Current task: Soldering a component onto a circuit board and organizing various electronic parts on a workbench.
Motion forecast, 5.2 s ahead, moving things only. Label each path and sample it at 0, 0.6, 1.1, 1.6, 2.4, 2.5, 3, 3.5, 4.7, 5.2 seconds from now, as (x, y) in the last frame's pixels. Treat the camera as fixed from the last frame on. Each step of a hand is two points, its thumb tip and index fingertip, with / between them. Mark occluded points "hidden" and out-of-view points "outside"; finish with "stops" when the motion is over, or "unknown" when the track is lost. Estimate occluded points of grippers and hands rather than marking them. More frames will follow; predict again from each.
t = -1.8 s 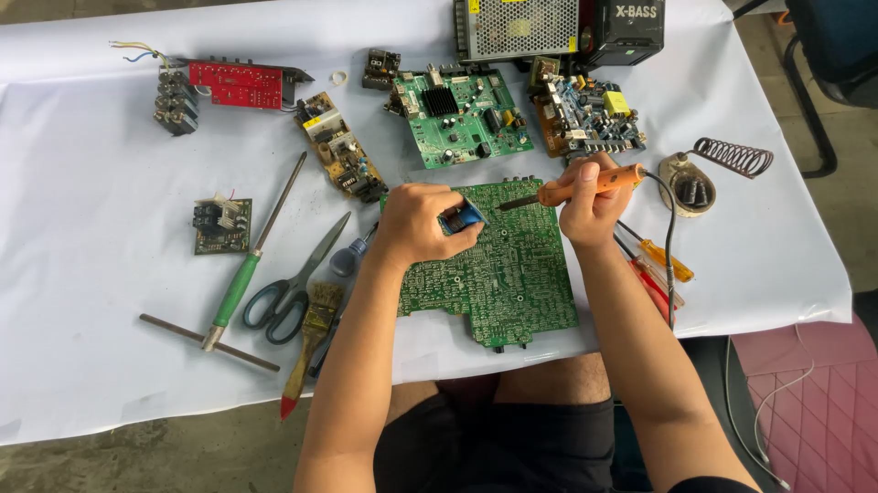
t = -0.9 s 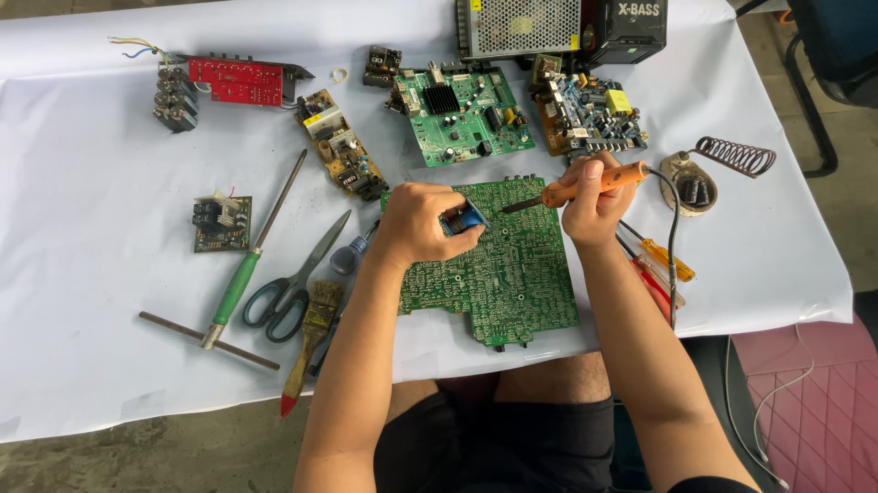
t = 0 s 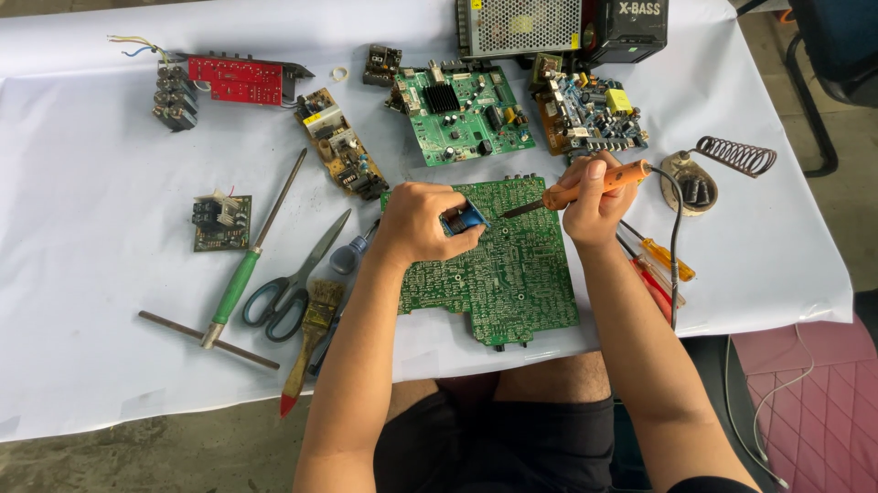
left hand: (483, 231)/(455, 226) (482, 223)/(452, 221) stops

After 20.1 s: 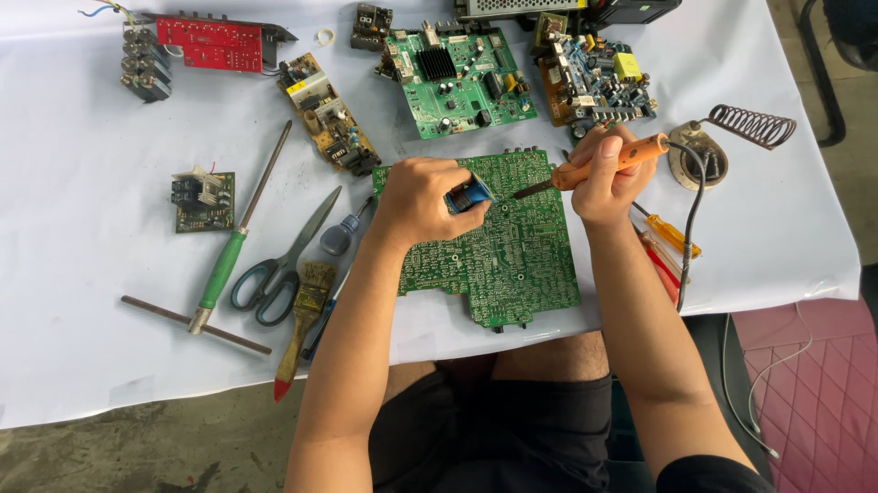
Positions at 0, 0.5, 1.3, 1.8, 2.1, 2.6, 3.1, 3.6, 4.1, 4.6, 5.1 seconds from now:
blue solder wire spool: (468, 194) (469, 195) (468, 195) (467, 191) (467, 191) (468, 192) (467, 189) (458, 180) (452, 181) stops
left hand: (488, 204)/(458, 202) (490, 203)/(461, 201) (489, 203)/(460, 201) (488, 201)/(459, 199) (488, 200)/(460, 198) (489, 200)/(460, 199) (488, 198)/(459, 195) (480, 185)/(451, 183) (477, 184)/(445, 193) stops
right hand: (614, 139)/(582, 165) (615, 140)/(579, 167) (609, 141)/(578, 165) (611, 142)/(582, 165) (612, 143)/(579, 166) (613, 140)/(581, 166) (615, 139)/(585, 162) (624, 130)/(587, 159) (618, 127)/(577, 160) (627, 124)/(582, 154) (633, 122)/(581, 151)

